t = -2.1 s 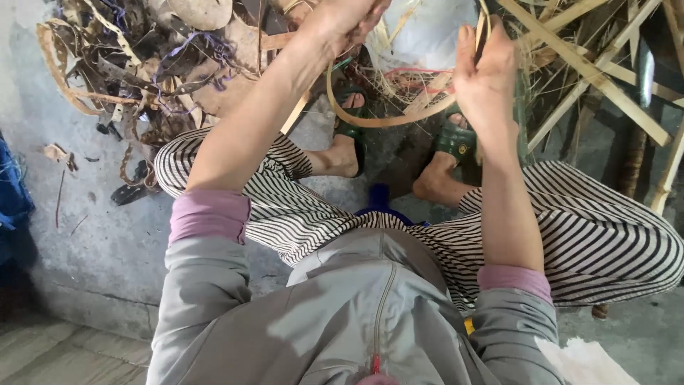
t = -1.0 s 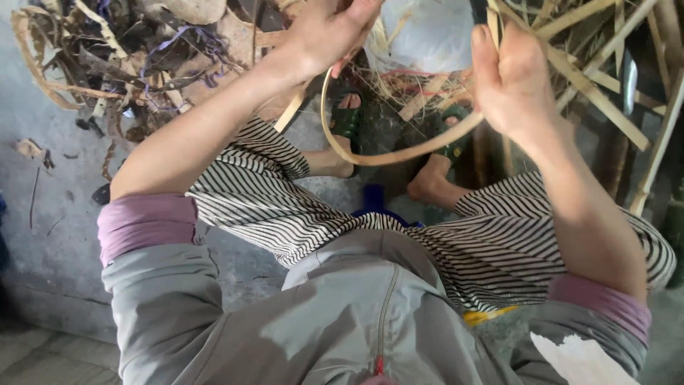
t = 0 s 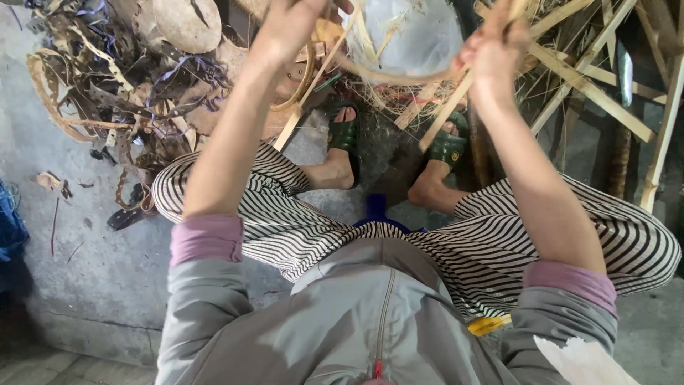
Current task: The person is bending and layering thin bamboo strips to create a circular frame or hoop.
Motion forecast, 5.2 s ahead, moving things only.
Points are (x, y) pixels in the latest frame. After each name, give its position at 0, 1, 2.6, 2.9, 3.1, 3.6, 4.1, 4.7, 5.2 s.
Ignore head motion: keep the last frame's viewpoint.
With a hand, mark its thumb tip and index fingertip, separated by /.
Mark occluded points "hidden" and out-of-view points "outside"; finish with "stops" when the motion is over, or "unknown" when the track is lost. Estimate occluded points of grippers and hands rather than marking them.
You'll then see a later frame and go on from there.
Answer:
green-backed bamboo strip loop: (417, 37) (406, 40) (371, 45) outside (410, 6) (406, 11) (417, 24) stops
left hand: outside (291, 9)/(316, 56) outside unknown
right hand: (502, 3)/outside (471, 28)/(455, 41) (432, 19)/(431, 48) outside (451, 3)/(441, 2) (416, 4)/(425, 8) (435, 28)/(433, 24) (441, 33)/(437, 29) (437, 25)/(433, 26)

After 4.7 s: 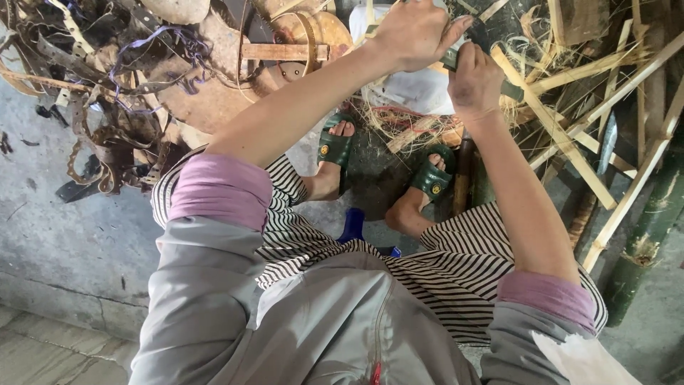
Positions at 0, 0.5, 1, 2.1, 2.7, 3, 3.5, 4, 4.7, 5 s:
green-backed bamboo strip loop: (449, 59) (445, 57) (445, 57) (433, 51) (431, 53) (431, 52) (429, 51) (426, 56) (430, 48) (432, 40)
left hand: (468, 24)/(423, 48) (461, 20)/(421, 47) (456, 18)/(425, 52) (431, 14)/(413, 44) (426, 20)/(413, 45) (425, 19)/(414, 43) (423, 20)/(410, 45) (415, 29)/(406, 51) (423, 16)/(411, 41) (423, 10)/(414, 34)
right hand: (465, 65)/(463, 62) (464, 58)/(461, 61) (458, 47)/(454, 59) (451, 37)/(448, 51) (452, 41)/(447, 50) (450, 38)/(447, 47) (450, 40)/(445, 48) (448, 46)/(442, 54) (453, 32)/(449, 40) (451, 29)/(448, 39)

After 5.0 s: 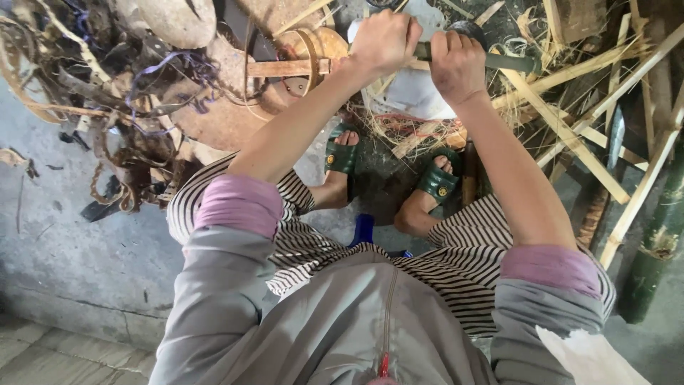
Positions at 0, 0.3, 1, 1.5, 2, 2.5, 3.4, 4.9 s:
green-backed bamboo strip loop: (424, 50) (419, 67) (400, 151) (380, 147) (354, 174) (415, 145) (415, 151) (529, 127)
left hand: (414, 22)/(406, 45) outside/(406, 26) (356, 103)/(337, 130) (336, 117)/(334, 121) (354, 118)/(369, 113) (346, 87)/(367, 98) (305, 97)/(323, 144) (244, 84)/(252, 73)
right hand: (441, 39)/(439, 48) (463, 37)/(459, 41) (467, 140)/(496, 126) (441, 143)/(437, 148) (408, 165)/(410, 183) (499, 118)/(489, 144) (475, 147)/(457, 158) (591, 118)/(585, 155)

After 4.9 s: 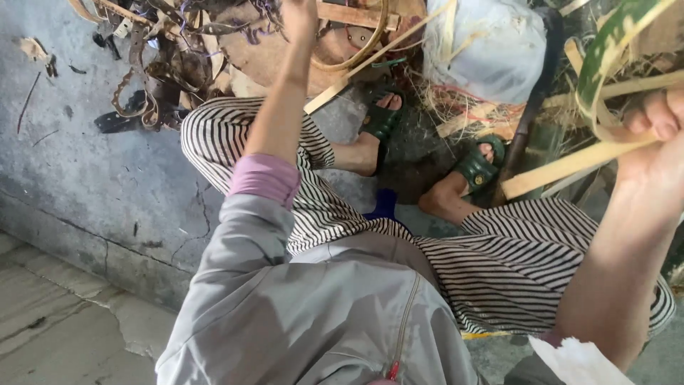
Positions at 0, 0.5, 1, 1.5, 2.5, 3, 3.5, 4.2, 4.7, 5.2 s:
green-backed bamboo strip loop: (625, 80) (597, 75) (557, 87) (509, 102) (557, 85) (554, 92) (542, 98) (518, 89) (506, 83) (502, 94)
curled brown strip: (344, 24) (333, 27) (366, 17) (486, 121) (640, 159) (610, 147) (621, 171) (598, 182) (599, 191) (561, 171)
left hand: (306, 5)/outside (312, 60)/(282, 66) outside outside (430, 44)/outside (441, 67)/outside (441, 47)/outside (418, 29)/outside (411, 29)/outside (421, 35)/(421, 53)
right hand: outside outside/(675, 118) (661, 73)/(627, 119) (597, 96)/(576, 117) (665, 94)/(652, 79) (638, 89)/(633, 84) outside/(610, 124) (627, 96)/(585, 121) (586, 103)/(574, 122) (560, 106)/(556, 114)

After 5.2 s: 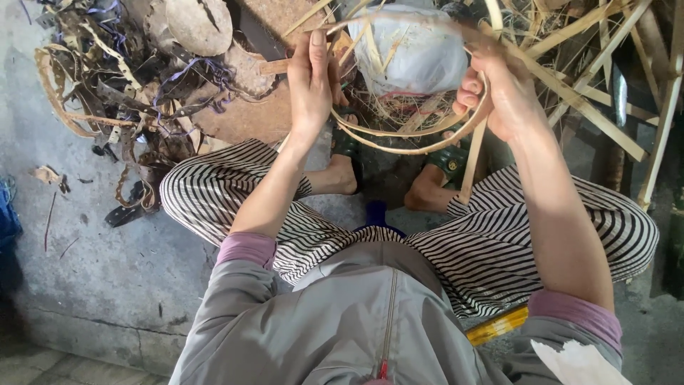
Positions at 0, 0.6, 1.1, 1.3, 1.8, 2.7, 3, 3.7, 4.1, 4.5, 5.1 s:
green-backed bamboo strip loop: (411, 66) (415, 67) (417, 80) (422, 77) (411, 89) (419, 71) (430, 66) (432, 67) (425, 76) (424, 76) (431, 71)
curled brown strip: (404, 83) (411, 84) (421, 98) (423, 93) (412, 102) (411, 88) (439, 81) (437, 78) (430, 83) (427, 82) (432, 76)
left hand: (319, 41)/(331, 56) (324, 40)/(330, 45) (366, 40)/outside (373, 36)/(376, 21) (406, 24)/(418, 20) (374, 25)/(389, 1) unknown
right hand: (471, 61)/(469, 68) (475, 62)/(479, 74) (485, 64)/(487, 75) (482, 70)/(496, 84) (467, 76)/(461, 64) (487, 54)/(476, 49) (512, 31)/(489, 26) (511, 29)/(509, 46) (508, 35)/(502, 29) (510, 26)/(507, 19) (517, 27)/(518, 5)

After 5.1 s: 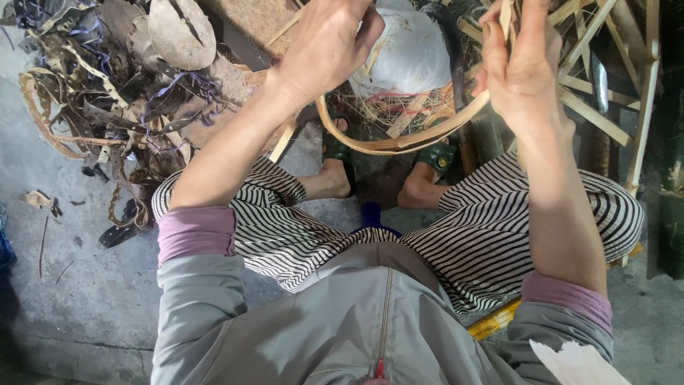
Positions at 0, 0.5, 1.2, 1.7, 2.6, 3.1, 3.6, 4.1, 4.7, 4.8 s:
green-backed bamboo strip loop: (411, 73) (402, 76) (430, 52) (463, 32) (447, 37) (433, 42) (434, 46) stops
curled brown strip: (414, 78) (404, 81) (432, 56) (467, 36) (449, 40) (436, 45) (437, 49) stops
left hand: (366, 11)/(360, 20) (369, 5)/(370, 13) (360, 10)/outside (377, 42)/(373, 32) (357, 56)/(361, 49) (343, 53)/(347, 63) (348, 57)/(345, 74) (338, 65)/(349, 71) (350, 68)/(335, 84) (345, 66)/(339, 78)
right hand: (491, 26)/(489, 5) (473, 37)/outside (516, 20)/outside (561, 4)/outside (530, 20)/outside (513, 29)/(530, 1) (511, 39)/(533, 8) (524, 42)/outside (524, 36)/(539, 1) (525, 33)/outside

